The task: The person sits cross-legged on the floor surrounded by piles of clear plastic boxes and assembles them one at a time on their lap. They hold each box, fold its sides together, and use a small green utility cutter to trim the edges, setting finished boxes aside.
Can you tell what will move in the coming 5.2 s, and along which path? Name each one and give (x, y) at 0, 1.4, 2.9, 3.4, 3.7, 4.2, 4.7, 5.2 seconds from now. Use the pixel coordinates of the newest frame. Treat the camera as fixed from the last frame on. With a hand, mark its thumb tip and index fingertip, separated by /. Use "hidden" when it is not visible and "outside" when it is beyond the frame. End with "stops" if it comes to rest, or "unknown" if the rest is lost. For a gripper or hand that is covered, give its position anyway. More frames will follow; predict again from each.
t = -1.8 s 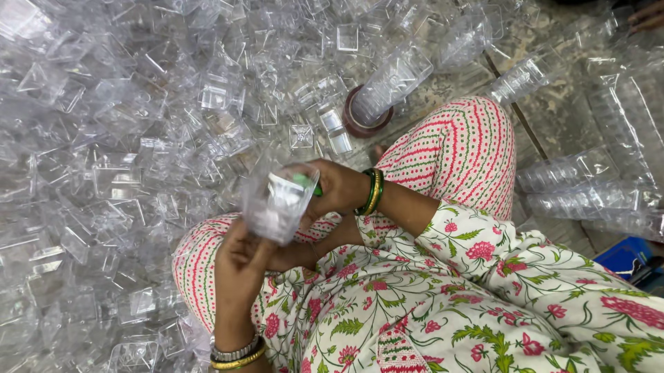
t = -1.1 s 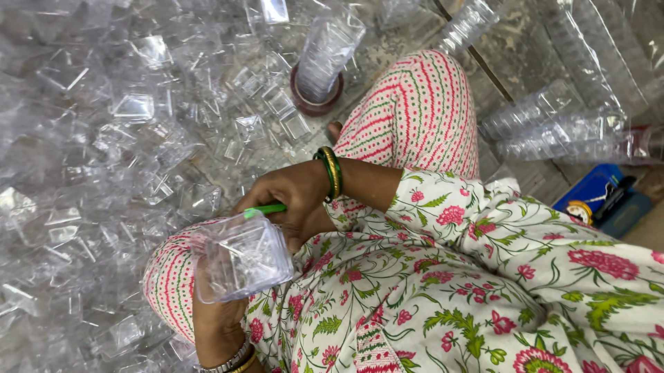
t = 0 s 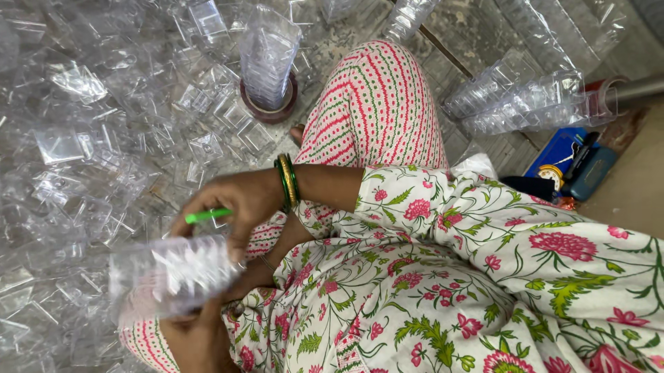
green utility cutter: (207, 216) (222, 131) (234, 198) (218, 210) (221, 199) (213, 213) (188, 224) (213, 215)
stack of clear plastic boxes: (174, 275) (200, 305) (216, 279) (183, 286) (186, 290) (180, 277) (165, 280) (180, 283)
clear plastic box: hidden (163, 164) (189, 254) hidden hidden hidden hidden hidden
left hand: (217, 283)/(177, 259) (185, 317)/(166, 283) (204, 297)/(179, 276) (182, 329)/(152, 291) (171, 340)/(151, 289) (221, 291)/(133, 291) (209, 282)/(114, 299) (224, 268)/(98, 312)
right hand: (239, 264)/(178, 240) (194, 155)/(191, 136) (197, 229)/(185, 225) (211, 256)/(166, 209) (213, 247)/(165, 211) (203, 245)/(155, 195) (191, 220)/(209, 228) (214, 261)/(159, 193)

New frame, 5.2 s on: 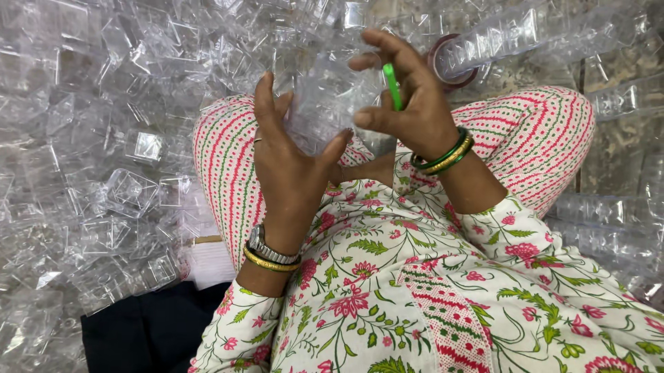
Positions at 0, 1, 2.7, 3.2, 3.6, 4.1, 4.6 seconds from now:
green utility cutter: (392, 87) (361, 142) hidden (581, 180) (584, 169) (591, 149) (392, 82)
stack of clear plastic boxes: (320, 112) (303, 130) hidden hidden hidden hidden hidden
left hand: (347, 135)/(263, 71) (304, 151)/(261, 110) (323, 179)/(314, 149) (335, 173)/(325, 148) (327, 173)/(320, 144) (311, 166)/(313, 163) (266, 158)/(268, 152)
right hand: (358, 120)/(373, 35) (335, 169)/(337, 100) unknown

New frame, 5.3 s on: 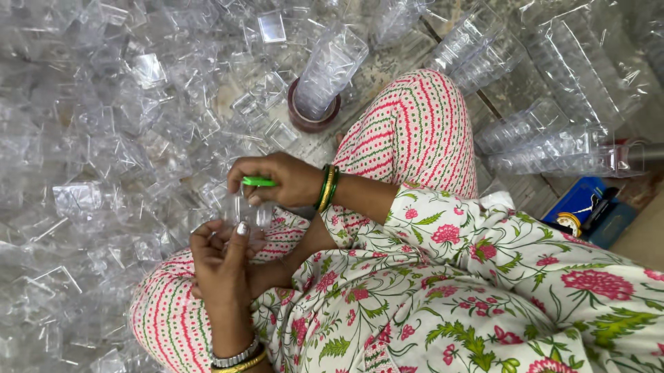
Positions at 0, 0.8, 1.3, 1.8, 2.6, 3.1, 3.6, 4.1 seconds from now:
green utility cutter: (258, 182) (260, 163) (263, 167) (261, 181) (293, 135) (287, 144) (284, 170) (288, 161)
stack of clear plastic boxes: (247, 216) (233, 245) (225, 244) (227, 247) (251, 219) (257, 211) (257, 208) (268, 205)
clear plastic box: hidden (220, 199) (234, 192) (233, 208) hidden hidden hidden hidden
left hand: (238, 232)/(221, 223) (216, 247)/(201, 216) (189, 259)/(196, 219) (188, 273)/(196, 222) (263, 224)/(225, 204) (265, 231)/(222, 199) (277, 218)/(234, 195) (274, 215)/(241, 194)
right hand: (250, 207)/(233, 192) (264, 171)/(261, 161) (245, 184)/(229, 156) (250, 201)/(236, 177) (270, 155)/(274, 155) (257, 148)/(249, 149) (278, 210)/(242, 169) (272, 191)/(251, 165)

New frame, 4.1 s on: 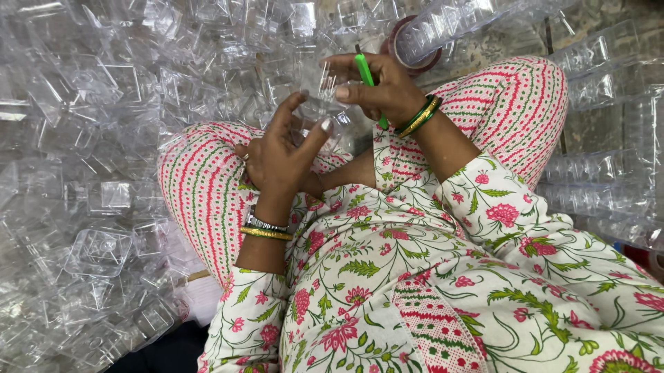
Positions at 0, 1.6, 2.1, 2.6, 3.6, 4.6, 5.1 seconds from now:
green utility cutter: (366, 77) hidden (326, 91) (390, 37) (370, 54) (392, 60) (323, 99)
stack of clear plastic boxes: (325, 112) (300, 132) (305, 124) (306, 126) (315, 113) (297, 119) (291, 110)
left hand: (327, 124)/(305, 90) (294, 122)/(285, 98) (248, 110)/(296, 92) (303, 124)/(297, 87) (329, 124)/(313, 102) (298, 115)/(271, 86) (285, 122)/(279, 89)

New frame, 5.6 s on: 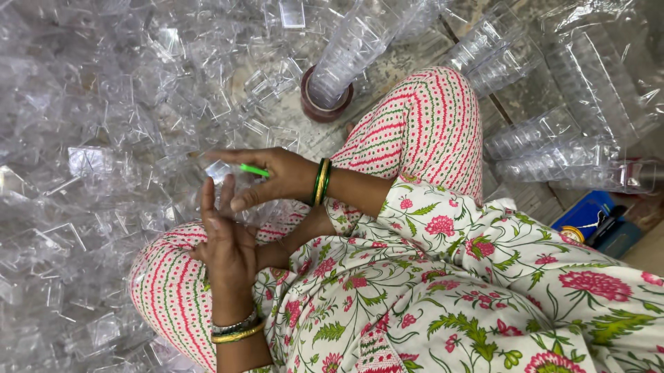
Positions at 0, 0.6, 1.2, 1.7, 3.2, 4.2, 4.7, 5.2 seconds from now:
green utility cutter: (253, 170) (262, 159) (260, 162) (279, 137) (283, 137) (267, 161) (275, 167) (278, 162)
stack of clear plastic boxes: (226, 186) (241, 189) (241, 190) (271, 174) (264, 174) (244, 186) (234, 194) (237, 191)
left hand: (212, 214)/(200, 184) (251, 218)/(235, 205) (247, 220)/(232, 209) (253, 204)/(253, 192) (259, 198)/(257, 192) (226, 200)/(229, 179) (206, 207)/(210, 182) (199, 207)/(209, 179)
right hand: (241, 211)/(213, 160) (234, 172)/(223, 165) (230, 177)/(225, 173) (250, 146)/(245, 137) (255, 151)/(250, 119) (252, 165)/(238, 138) (262, 193)/(268, 191) (262, 178)/(258, 179)

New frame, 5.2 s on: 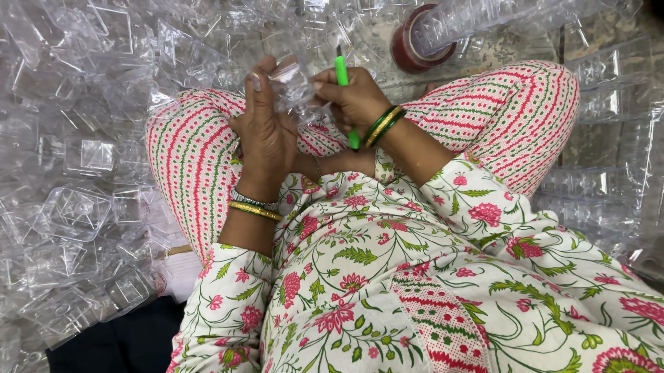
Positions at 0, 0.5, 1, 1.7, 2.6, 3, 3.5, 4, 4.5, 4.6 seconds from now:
green utility cutter: (343, 81) (340, 79) (342, 83) (349, 63) (396, 31) (407, 19) (403, 23) (380, 40) (411, 15) (380, 46)
stack of clear plastic boxes: (292, 87) (278, 79) (284, 77) (286, 79) (281, 98) (301, 118) (313, 114) (326, 133) (321, 121) (326, 117)
clear plastic box: hidden hidden hidden hidden (370, 14) (367, 12) (358, 23) (342, 52) (348, 22) (341, 75)
left hand: (253, 78)/(272, 58) (260, 78)/(261, 56) (266, 77)/(263, 52) (272, 86)/(265, 50) (243, 78)/(263, 51) (299, 96)/(288, 61) (325, 125)/(308, 69) (336, 138)/(310, 64) (330, 118)/(303, 60) (335, 119)/(308, 63)
right hand: (319, 88)/(314, 88) (306, 108)/(308, 100) (316, 96)/(327, 95) (330, 76)/(328, 78) (367, 18)/(364, 34) (375, 9)/(363, 18) (375, 8)/(364, 14) (357, 23)/(348, 19) (376, 9)/(367, 9) (357, 47)/(350, 46)

